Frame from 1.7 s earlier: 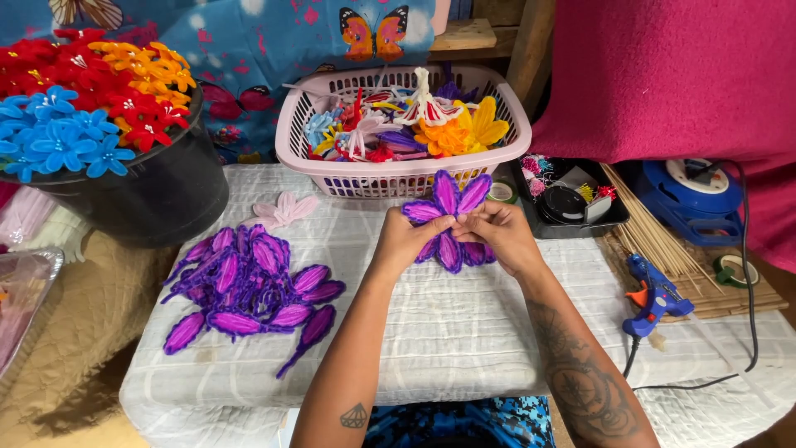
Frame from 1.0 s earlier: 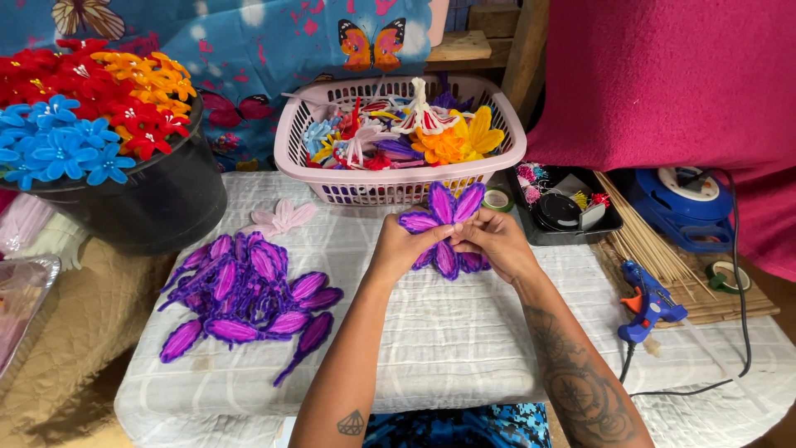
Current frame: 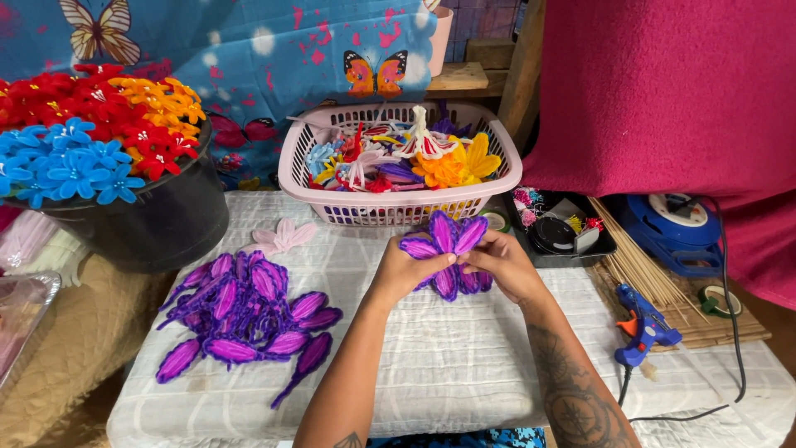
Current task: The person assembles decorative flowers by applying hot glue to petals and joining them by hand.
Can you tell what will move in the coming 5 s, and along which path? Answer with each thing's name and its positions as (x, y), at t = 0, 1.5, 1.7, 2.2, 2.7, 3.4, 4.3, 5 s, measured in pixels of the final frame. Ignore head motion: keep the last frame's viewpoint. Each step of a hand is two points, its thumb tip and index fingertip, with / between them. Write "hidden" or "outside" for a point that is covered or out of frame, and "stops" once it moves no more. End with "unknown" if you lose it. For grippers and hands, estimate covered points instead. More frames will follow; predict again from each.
purple pipe-cleaner flower: (451, 256) (457, 275) (452, 264) (446, 253) (454, 249) (458, 255) (460, 249) (455, 258)
left hand: (462, 262)/(439, 266) (463, 285)/(450, 275) (465, 271)/(446, 271) (453, 253)/(444, 254) (458, 254)/(444, 244) (464, 260)/(449, 247) (464, 256)/(452, 248) (457, 248)/(445, 229)
right hand: (458, 254)/(458, 243) (496, 235)/(501, 230) (516, 220)/(509, 222) (507, 219)/(498, 217) (466, 247)/(470, 241) (461, 253)/(465, 254) (470, 237)/(468, 230) (591, 296)/(592, 294)

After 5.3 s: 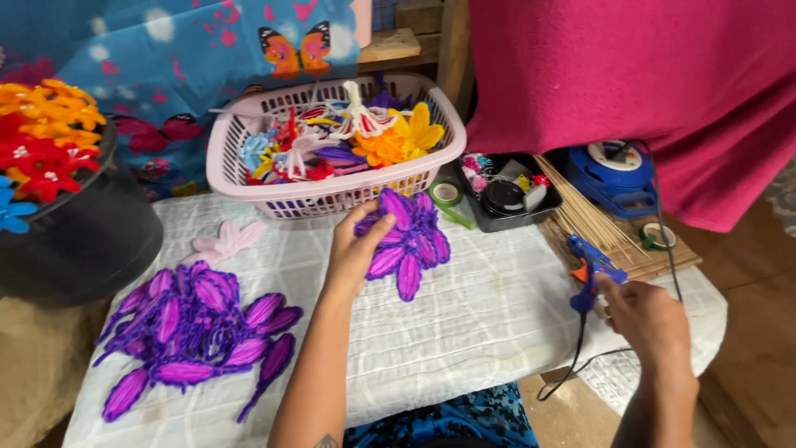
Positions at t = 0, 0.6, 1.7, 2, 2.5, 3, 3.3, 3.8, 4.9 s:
blue hot glue gun: (597, 265) (639, 249) (461, 216) (452, 221) (449, 224) (452, 224) stops
left hand: (394, 216)/(389, 202) (392, 224)/(390, 212) (384, 217)/(372, 210) (391, 220)/(377, 217) (395, 223)/(380, 221) (397, 224)/(382, 222) (397, 224)/(382, 221) stops
right hand: (599, 276)/(609, 323) (615, 271)/(624, 284) (470, 211)/(458, 216) (462, 213)/(459, 232) (458, 216)/(465, 237) stops

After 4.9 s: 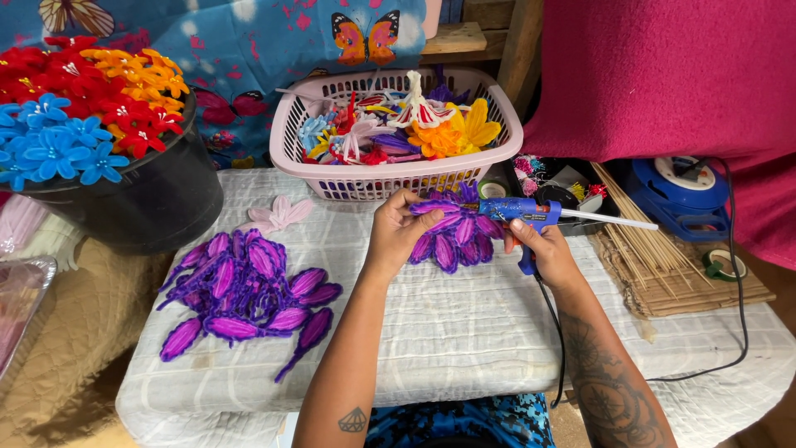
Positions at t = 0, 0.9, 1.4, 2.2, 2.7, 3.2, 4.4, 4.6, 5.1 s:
purple pipe-cleaner flower: (451, 220) (450, 219) (447, 218) (445, 215) (424, 230) (407, 236) (421, 234) (425, 233) (420, 217)
blue hot glue gun: (524, 213) (524, 212) (524, 212) (529, 210) (588, 226) (668, 272) (649, 278) (644, 278) (636, 276)
left hand: (439, 211)/(425, 208) (437, 209)/(422, 205) (435, 207)/(420, 203) (431, 204)/(417, 200) (409, 198)/(412, 193) (400, 198)/(420, 193) (416, 194)/(429, 189) (418, 195)/(432, 190) (401, 182)/(404, 192)
right hand: (507, 213)/(514, 235) (510, 217)/(510, 236) (512, 218)/(509, 235) (515, 216)/(513, 236) (592, 248)/(560, 242) (653, 281)/(646, 283) (647, 278)/(641, 327) (659, 275)/(637, 325) (387, 332)/(380, 325)

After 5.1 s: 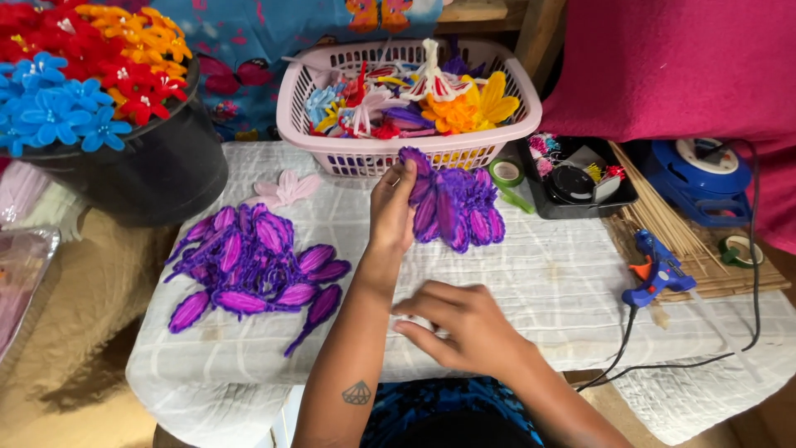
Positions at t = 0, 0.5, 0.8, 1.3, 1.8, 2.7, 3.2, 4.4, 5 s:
purple pipe-cleaner flower: (430, 199) (439, 192) (437, 195) (429, 195) (431, 196) (443, 201) (450, 200) (461, 202) (463, 203)
purple pipe-cleaner petal: (316, 258) (366, 252) (402, 247) (474, 239) (535, 282) (521, 184) (494, 171) stops
left hand: (411, 162)/(414, 173) (431, 168)/(423, 166) (429, 171)/(421, 168) (421, 168)/(421, 168) (419, 173)/(409, 170) (443, 183)/(433, 177) (456, 186)/(442, 178) (463, 189)/(450, 182) (461, 189)/(449, 183)
right hand: (396, 320)/(389, 313) (320, 258)/(318, 255) (325, 255)/(318, 248) (461, 244)/(478, 232) (530, 294)/(532, 283) (510, 204)/(518, 203) (484, 188)/(487, 188) stops

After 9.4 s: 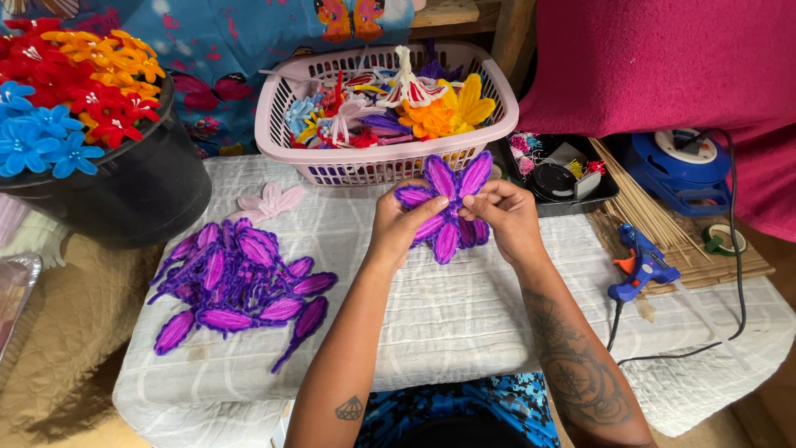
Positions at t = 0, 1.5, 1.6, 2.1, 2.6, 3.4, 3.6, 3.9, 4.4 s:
left hand: (454, 201)/(438, 192) (454, 200)/(446, 198) (452, 201)/(446, 202) (448, 205)/(442, 209) stops
right hand: (466, 197)/(470, 193) (465, 193)/(469, 191) (461, 195)/(465, 195) (457, 200)/(459, 201) stops

